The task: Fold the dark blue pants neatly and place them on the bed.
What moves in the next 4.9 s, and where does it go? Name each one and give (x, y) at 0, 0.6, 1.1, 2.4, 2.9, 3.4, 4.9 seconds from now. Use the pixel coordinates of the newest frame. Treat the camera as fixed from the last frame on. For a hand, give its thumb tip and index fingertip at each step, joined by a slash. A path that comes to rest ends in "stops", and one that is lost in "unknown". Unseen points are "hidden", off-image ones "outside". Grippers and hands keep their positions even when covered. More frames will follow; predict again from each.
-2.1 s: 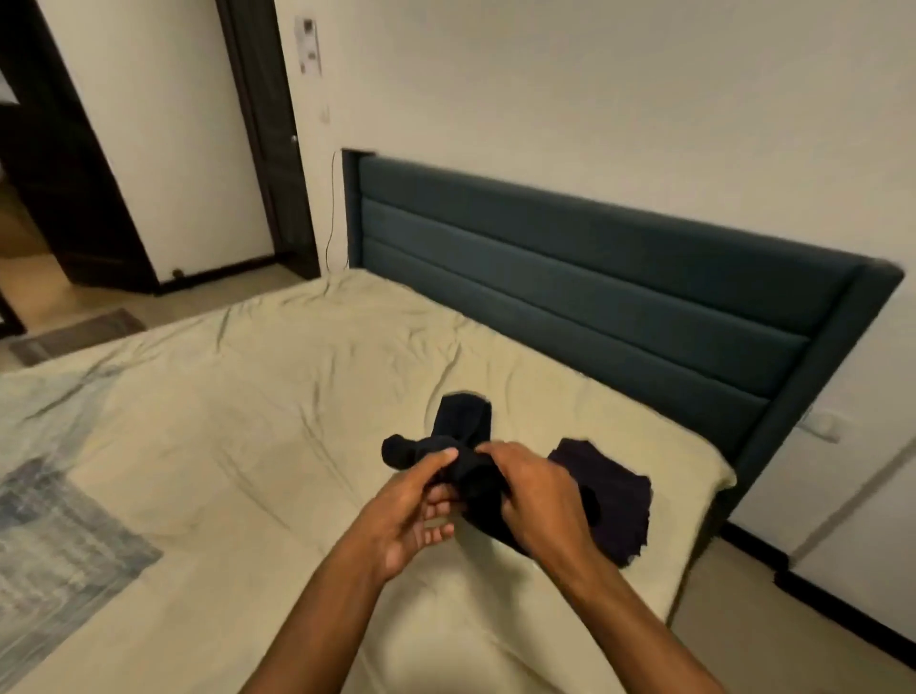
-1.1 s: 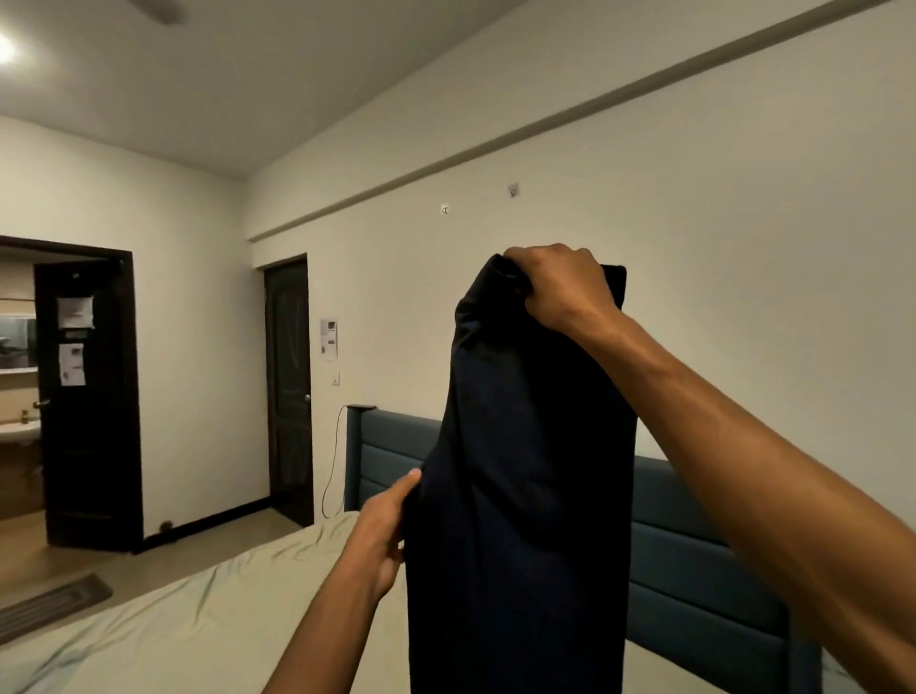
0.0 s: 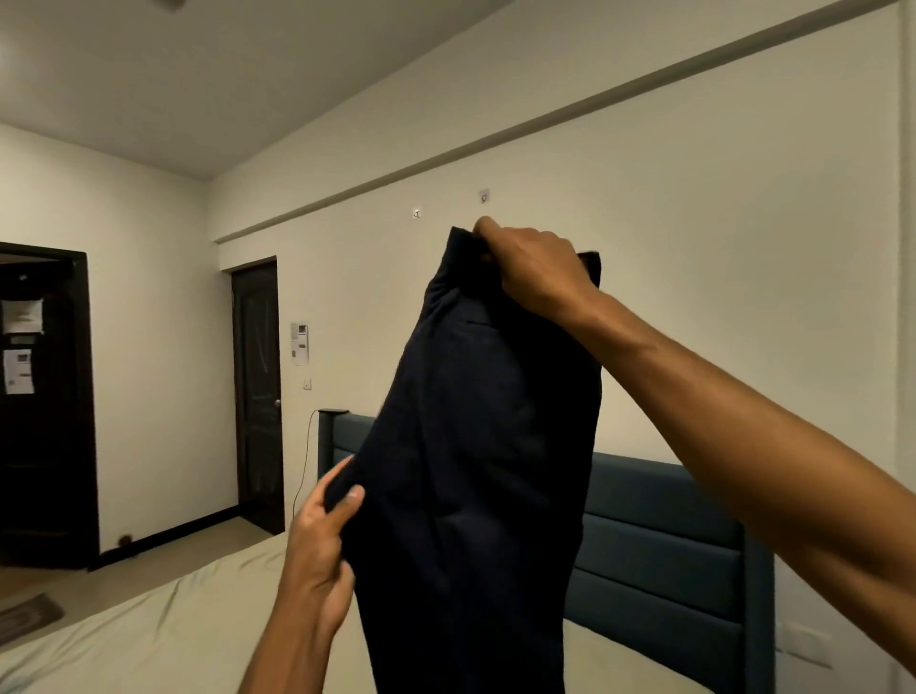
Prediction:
dark blue pants: (479, 494) (449, 507) (434, 544) (374, 632) outside outside outside
left hand: (373, 496)/(364, 464) (322, 479)/(334, 464) (311, 539)/(313, 537) (299, 691)/(315, 667) outside outside outside
right hand: (507, 251)/(490, 236) (508, 228)/(505, 215) (456, 252)/(464, 248) (401, 625)/(404, 618) outside outside outside

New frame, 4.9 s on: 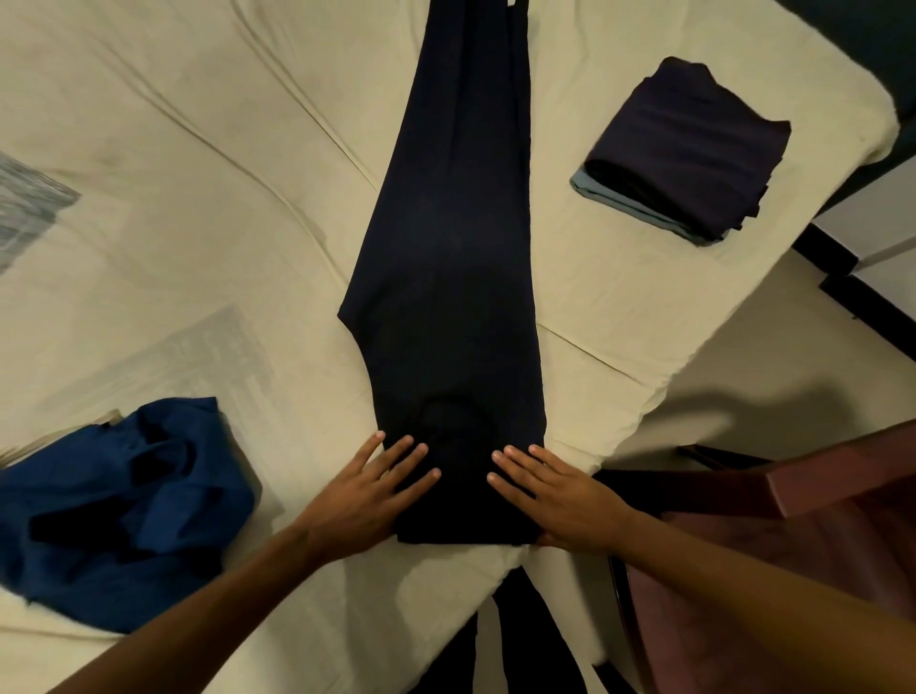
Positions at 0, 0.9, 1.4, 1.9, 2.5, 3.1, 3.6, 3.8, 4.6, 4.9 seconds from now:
dark blue pants: (451, 293) (413, 304) (403, 304) (405, 301) (397, 298) (435, 196) (445, 186) (443, 193) (433, 226) (421, 224)
left hand: (403, 518)/(433, 468) (304, 531)/(322, 505) (303, 538)/(315, 516) (311, 420)/(332, 403) (334, 402)/(354, 410) (353, 236)/(356, 265) (329, 248)/(320, 261) (334, 263)/(317, 282) (303, 298)/(292, 330) (334, 244)/(325, 265)
right hand: (530, 550)/(494, 469) (382, 535)/(406, 520) (393, 632)/(387, 528) (426, 552)/(423, 541) (405, 518)/(407, 513) (477, 115)/(472, 147) (477, 254)/(484, 248) (470, 270)/(486, 267) (484, 327)/(492, 333) (457, 273)/(465, 239)

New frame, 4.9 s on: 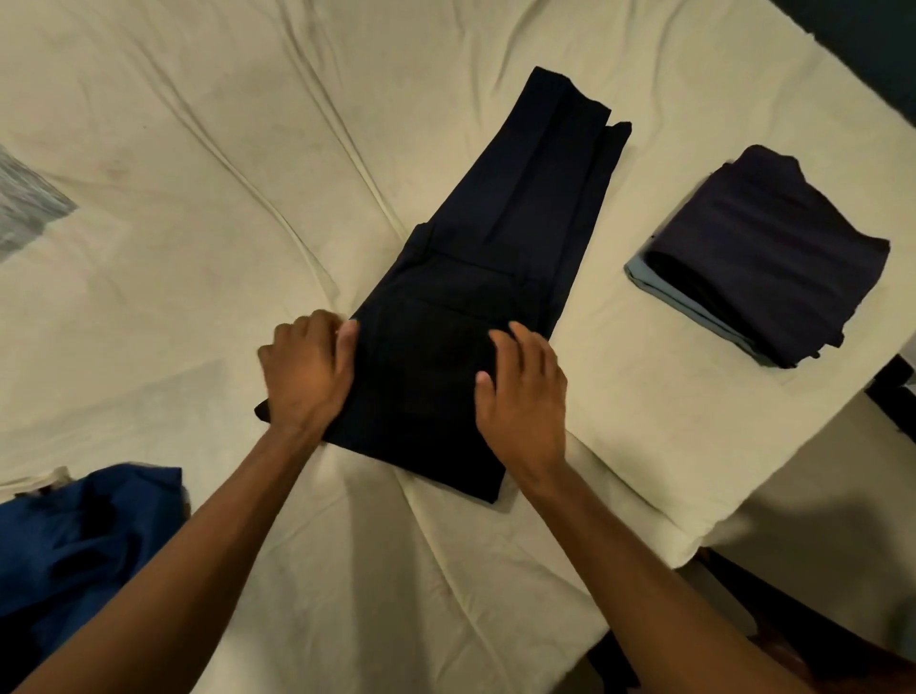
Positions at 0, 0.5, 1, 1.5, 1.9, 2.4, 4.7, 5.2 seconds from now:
dark blue pants: (451, 308) (462, 296) (465, 294) (462, 297) (464, 294) (465, 303) (438, 353) (436, 362)
left hand: (346, 318)/(333, 334) (396, 279)/(379, 290) (474, 319)/(460, 281) (456, 305)/(441, 266) (442, 287)/(407, 252) (463, 265)/(422, 222) (425, 392)/(407, 328) (303, 360)/(293, 326)
right hand: (484, 373)/(499, 333) (438, 351)/(450, 293) (465, 319)/(480, 276) (468, 312)/(487, 272) (476, 298)/(506, 257) (481, 284)/(519, 247) (519, 414)/(468, 405) (485, 319)/(494, 265)

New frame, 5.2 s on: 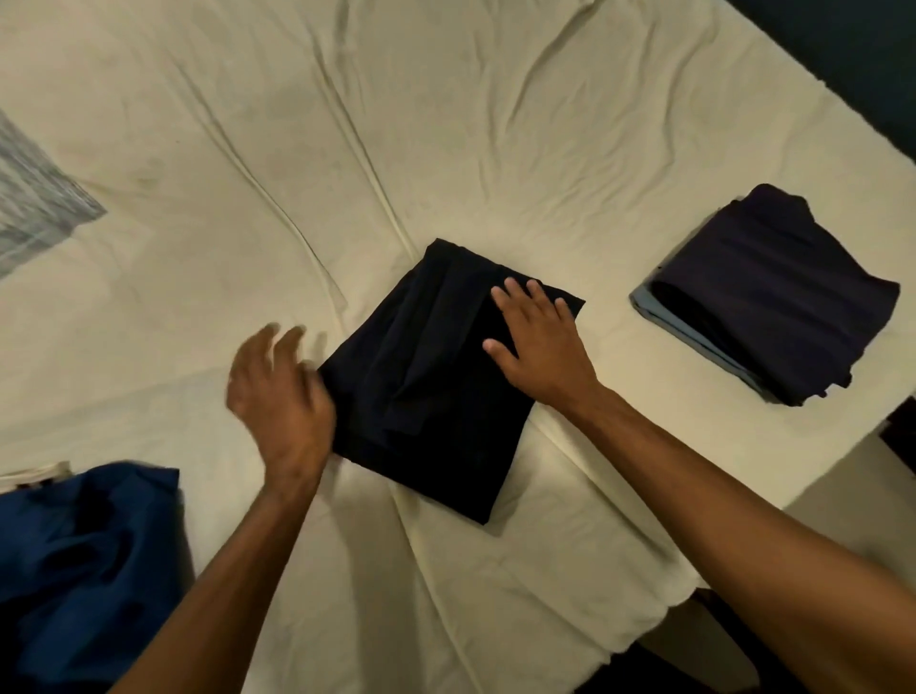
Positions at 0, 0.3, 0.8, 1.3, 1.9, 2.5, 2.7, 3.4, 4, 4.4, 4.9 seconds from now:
dark blue pants: (437, 379) (441, 380) (433, 381) (430, 380) (391, 438) (400, 437) (399, 434) (511, 434) (522, 435) (419, 459) (532, 431)
left hand: (305, 370)/(299, 336) (443, 334)/(418, 342) (410, 368)/(388, 393) (373, 431)/(354, 457) (287, 417)/(286, 428) (270, 453)/(270, 480) (257, 468)/(260, 470) (543, 436)/(493, 385) (375, 420)/(369, 397) (52, 494)/(42, 469) (547, 385)/(537, 366)
right hand: (487, 340)/(498, 287) (454, 376)/(479, 303) (445, 350)/(461, 289) (490, 306)/(527, 287) (488, 440)/(521, 445) (297, 509)/(334, 447) (325, 491)/(343, 451) (769, 411)/(783, 395) (727, 381)/(729, 355) (727, 392)/(729, 369) (768, 382)/(743, 396)

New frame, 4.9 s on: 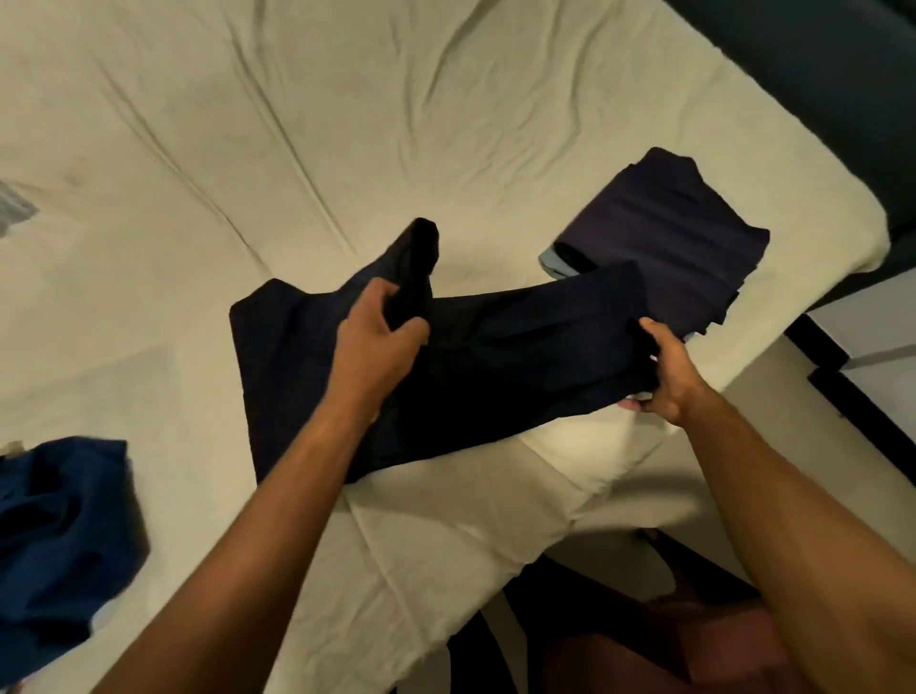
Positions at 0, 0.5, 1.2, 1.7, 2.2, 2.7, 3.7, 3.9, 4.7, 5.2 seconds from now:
dark blue pants: (429, 375) (478, 359) (486, 364) (410, 379) (382, 385) stops
left hand: (422, 329)/(412, 312) (640, 307)/(622, 292) (327, 359)/(298, 377) (248, 365)/(245, 385) (282, 375)/(262, 341) (272, 393)/(231, 363) (216, 434)/(194, 445) (293, 416)/(266, 379) (370, 354)/(349, 316) (227, 398)/(212, 416)
right hand: (636, 320)/(623, 335) (638, 353)/(622, 357) (564, 326)/(576, 304) (404, 371)/(404, 328) (389, 365)/(409, 313) (450, 357)/(464, 315) (470, 360)/(496, 317) (446, 368)/(471, 322) (446, 350)/(461, 310) (342, 375)/(349, 323)

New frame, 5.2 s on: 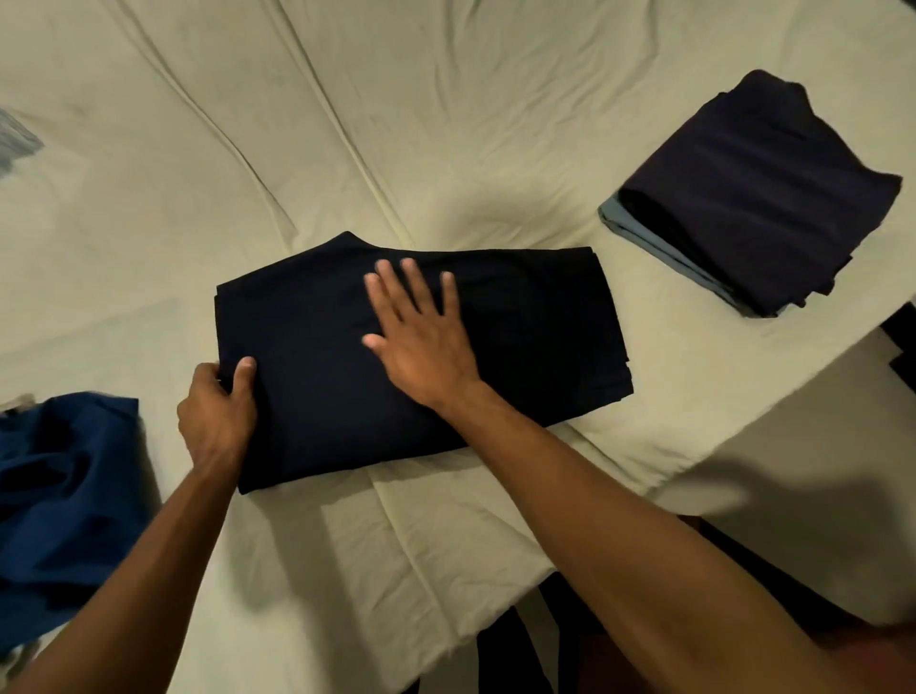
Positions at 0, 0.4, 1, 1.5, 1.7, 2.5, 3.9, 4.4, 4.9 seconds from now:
dark blue pants: (415, 358) (401, 358) (504, 337) (527, 331) (526, 330) (514, 332) (517, 331) (536, 350) (810, 154)
left hand: (241, 358)/(227, 377) (219, 331)/(212, 346) (587, 326)/(595, 318) (541, 338)/(510, 279) (539, 333)/(507, 275) (482, 338)/(438, 288) (463, 332)/(439, 336) (484, 327)/(468, 300) (776, 98)/(747, 70)
right hand: (368, 338)/(376, 278) (365, 311)/(385, 262) (592, 300)/(556, 313) (607, 306)/(613, 316) (605, 308)/(625, 303) (543, 308)/(564, 260) (532, 318)/(574, 273) (601, 317)/(591, 324) (912, 174)/(894, 174)

